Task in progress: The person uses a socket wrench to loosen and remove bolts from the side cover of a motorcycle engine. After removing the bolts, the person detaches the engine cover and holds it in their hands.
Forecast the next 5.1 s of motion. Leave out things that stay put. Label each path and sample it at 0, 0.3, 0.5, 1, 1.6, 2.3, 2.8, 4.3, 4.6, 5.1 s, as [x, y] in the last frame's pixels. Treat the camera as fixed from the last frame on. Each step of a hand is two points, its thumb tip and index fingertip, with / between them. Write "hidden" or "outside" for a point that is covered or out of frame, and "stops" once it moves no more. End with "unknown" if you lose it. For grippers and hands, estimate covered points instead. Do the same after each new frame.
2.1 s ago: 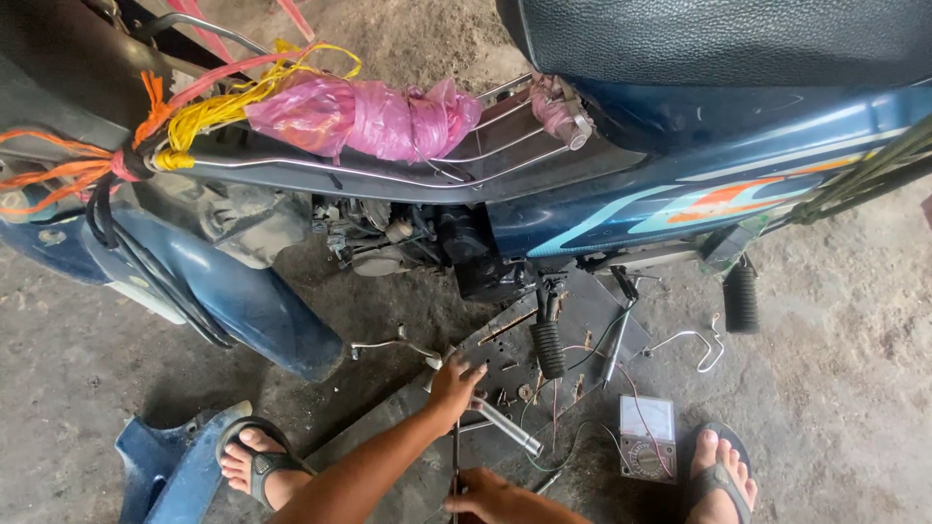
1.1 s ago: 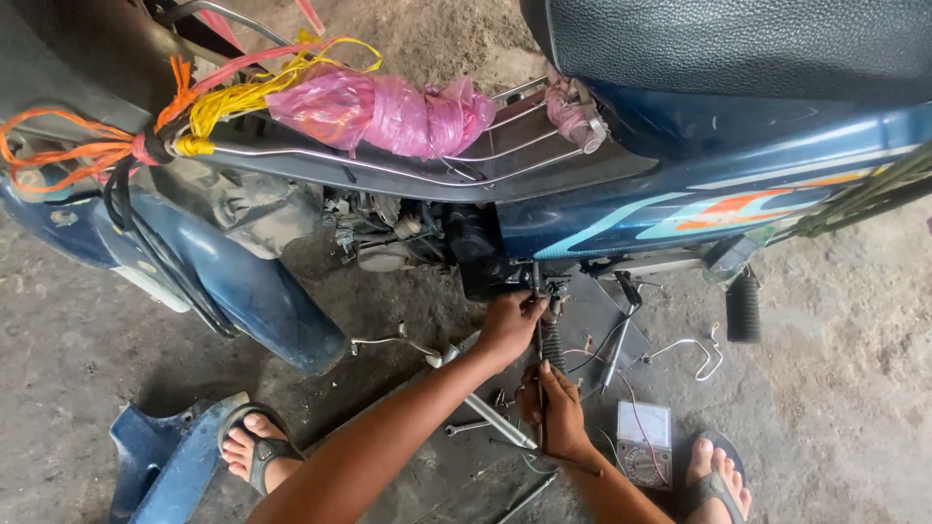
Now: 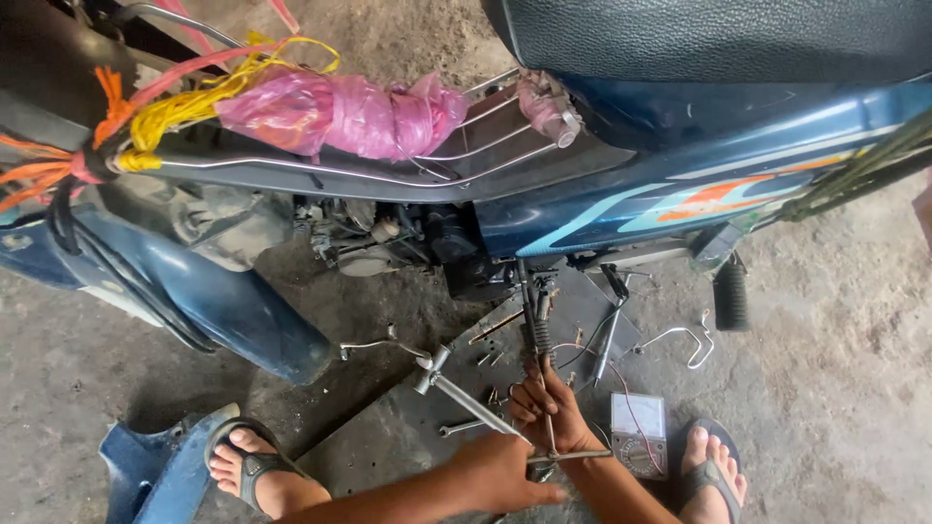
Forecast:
T-handle socket wrench: [537, 364] [540, 362] [543, 363] [541, 364] [540, 366] [535, 365] [539, 369] [547, 373] [542, 379] [542, 429]
left hand: [552, 491]/[508, 481] [561, 467]/[538, 465] [559, 471]/[532, 470] [547, 468]/[531, 469] [555, 466]/[547, 460] [559, 488]/[572, 510] [523, 393]/[523, 384] [551, 303]/[515, 263] [550, 301]/[518, 263] [525, 308]/[518, 302]
right hand: [548, 359]/[537, 376] [550, 356]/[541, 375] [552, 356]/[541, 374] [552, 357]/[536, 375] [543, 358]/[538, 385] [533, 387]/[528, 391] [539, 394]/[535, 398] [547, 409]/[555, 413] [547, 415]/[531, 407] [551, 477]/[561, 485]

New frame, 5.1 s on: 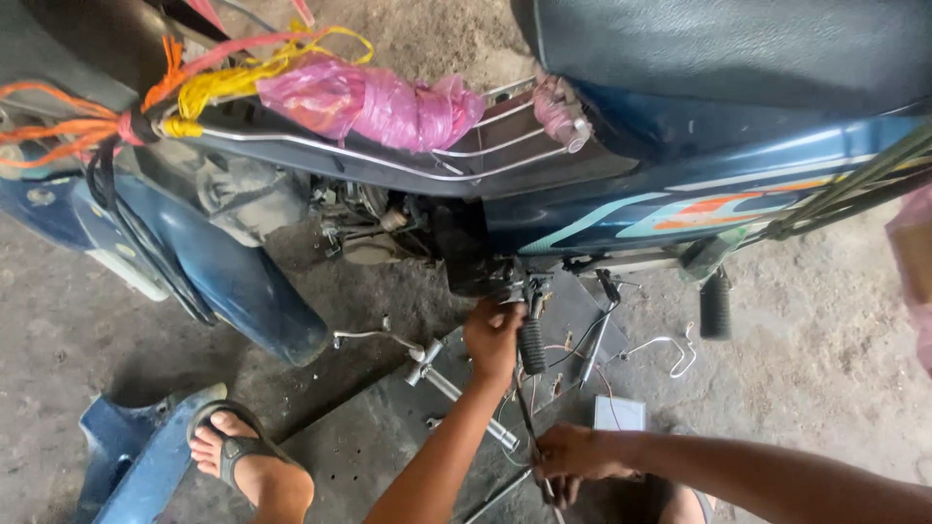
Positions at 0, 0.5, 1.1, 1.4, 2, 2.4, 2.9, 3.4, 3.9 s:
T-handle socket wrench: [527, 422] [533, 464] [481, 388] [479, 385] [478, 380] stops
left hand: [517, 305]/[510, 299] [473, 339]/[471, 336] [461, 304]/[467, 311] [464, 302]/[469, 305] [457, 316]/[470, 319] [484, 395]/[475, 395] [514, 447]/[508, 446] [556, 452]/[547, 442] [454, 332]/[451, 331]
right hand: [533, 469]/[542, 477] [526, 473]/[536, 483] [484, 408]/[487, 426] [485, 402]/[489, 418] [486, 393]/[483, 406] [481, 393]/[474, 397] [473, 386]/[468, 386] [464, 395]/[470, 397] [466, 389]/[464, 394]

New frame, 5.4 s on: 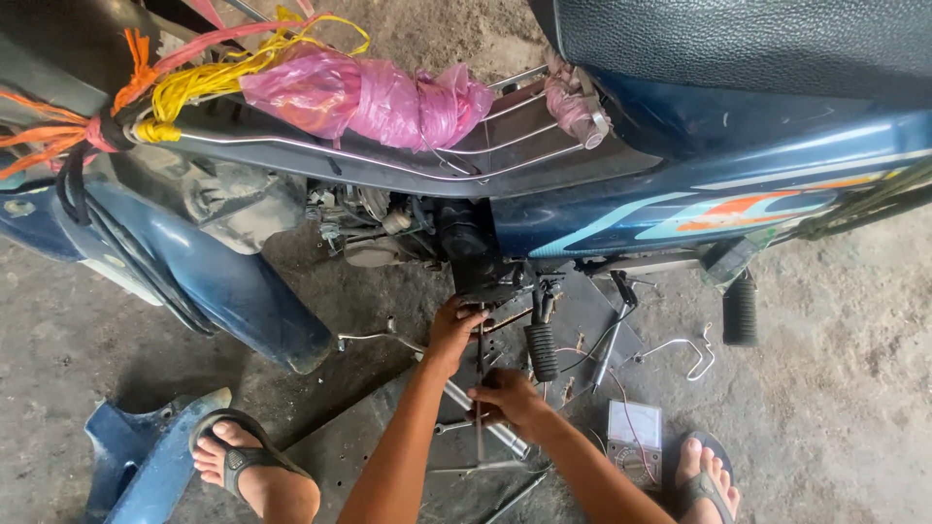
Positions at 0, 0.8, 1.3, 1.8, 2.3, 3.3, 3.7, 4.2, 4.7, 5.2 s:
T-handle socket wrench: [479, 390] [467, 456] [452, 467] [461, 450] stops
black engine side cover with stator coil: [479, 269] [479, 269] [479, 269] [479, 269] [477, 281] [481, 274] [486, 279] [488, 282] [490, 279] [498, 289]
left hand: [484, 313]/[479, 304] [470, 301]/[479, 304] [467, 304]/[481, 305] [476, 349]/[474, 351] [443, 282]/[462, 279] [460, 286]/[480, 279] [458, 298]/[478, 290] [456, 297]/[476, 298] [450, 307]/[454, 299] [457, 320]/[460, 325]
right hand: [472, 388]/[476, 387] [457, 464]/[464, 466] [450, 448]/[457, 456] [469, 436]/[473, 443] [497, 294]/[515, 288] [505, 279]/[525, 275] [504, 286]/[533, 286] [513, 291]/[541, 311] [511, 304]/[541, 320] [541, 289]/[549, 310]

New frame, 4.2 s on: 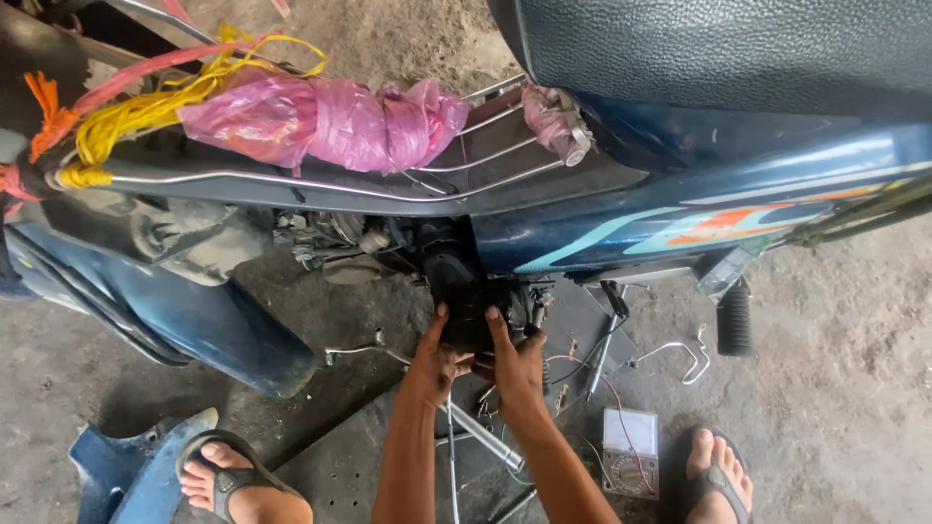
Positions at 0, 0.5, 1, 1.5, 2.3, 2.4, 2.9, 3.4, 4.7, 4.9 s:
black engine side cover with stator coil: [469, 306] [463, 306] [485, 311] [537, 333] [561, 367] [566, 372] [544, 381] [539, 388] [513, 373] [516, 374]
left hand: [439, 317]/[462, 314] [433, 329]/[439, 315] [440, 343]/[445, 345] [518, 455]/[510, 403] unknown
right hand: [496, 313]/[528, 328] [495, 326]/[528, 338] [526, 310]/[536, 328] [577, 314]/[558, 323] [550, 385]/[547, 345] [595, 365]/[557, 344] [568, 370]/[541, 352] [561, 372]/[523, 359] [537, 373]/[523, 365] [541, 373]/[525, 365]

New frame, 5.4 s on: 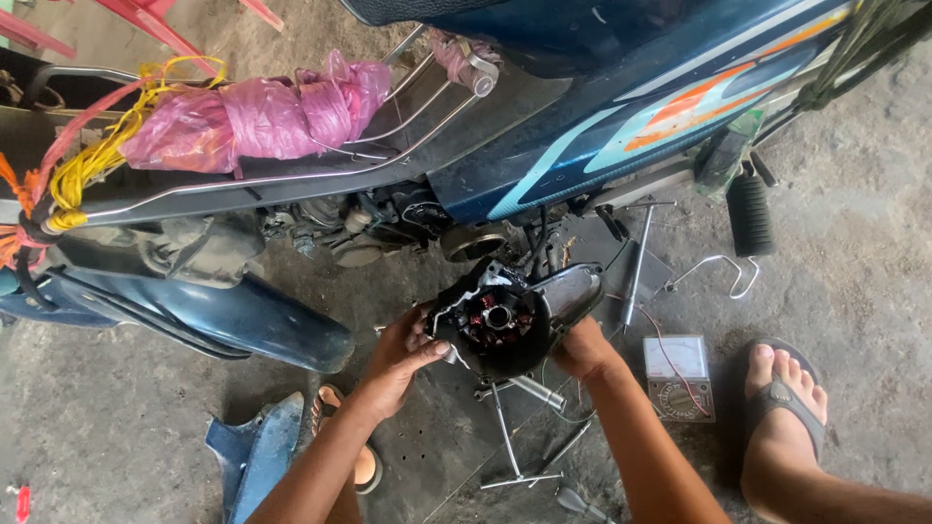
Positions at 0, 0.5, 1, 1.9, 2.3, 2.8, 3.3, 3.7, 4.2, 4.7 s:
black engine side cover with stator coil: [504, 320] [507, 322] [505, 321] [504, 320] [477, 311] [458, 304] [458, 303] [456, 301] [459, 297] [460, 308]
left hand: [447, 348]/[446, 305] [450, 347]/[439, 301] [451, 347]/[442, 303] [450, 347]/[440, 304] [424, 322]/[411, 285] [432, 309]/[395, 271] [437, 312]/[401, 265] [378, 278]/[406, 261] [392, 274]/[424, 265] [397, 274]/[432, 269]
right hand: [542, 307]/[527, 306] [544, 310]/[533, 306] [541, 307]/[532, 312] [537, 309]/[525, 310] [505, 308]/[487, 309] [480, 300]/[460, 297] [480, 298]/[461, 298] [486, 306]/[476, 299] [495, 309]/[486, 300] [486, 316]/[477, 308]

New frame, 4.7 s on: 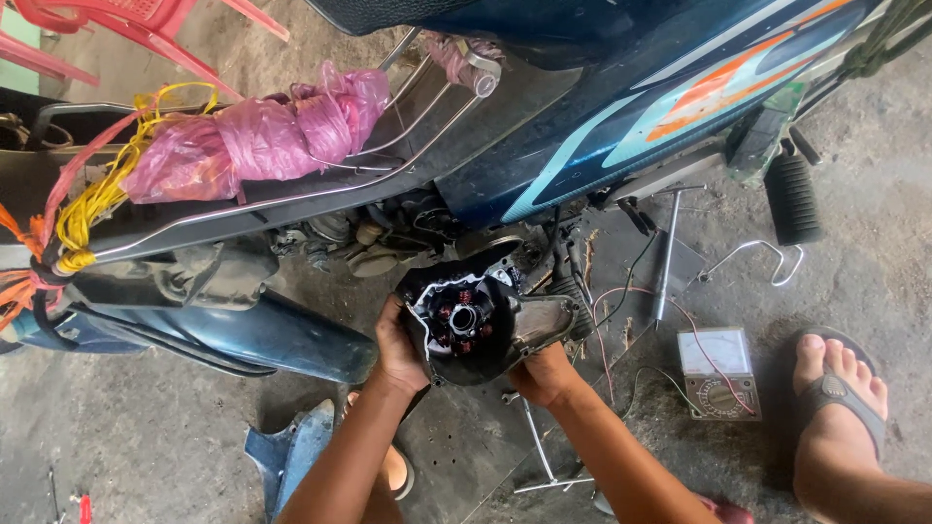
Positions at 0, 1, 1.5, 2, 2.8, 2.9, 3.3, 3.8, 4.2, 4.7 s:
black engine side cover with stator coil: [470, 319] [468, 322] [474, 322] [474, 321] [468, 321] [470, 321] [481, 333] [502, 329] [531, 324] [539, 321]
left hand: [403, 288]/[439, 280] [394, 290]/[442, 279] [399, 290]/[451, 279] [395, 288]/[447, 276] [376, 275]/[433, 266] [378, 276]/[429, 267] [401, 290]/[452, 284] [437, 294]/[481, 290] [470, 284]/[514, 284] [461, 298]/[501, 275]
right hand: [498, 325]/[490, 316] [505, 308]/[564, 247] [496, 315]/[525, 285] [499, 316]/[525, 282] [553, 308]/[542, 294] [554, 309]/[541, 295] [572, 259]/[553, 263] [584, 236]/[581, 241] [615, 252]/[614, 252] [626, 254]/[607, 267]

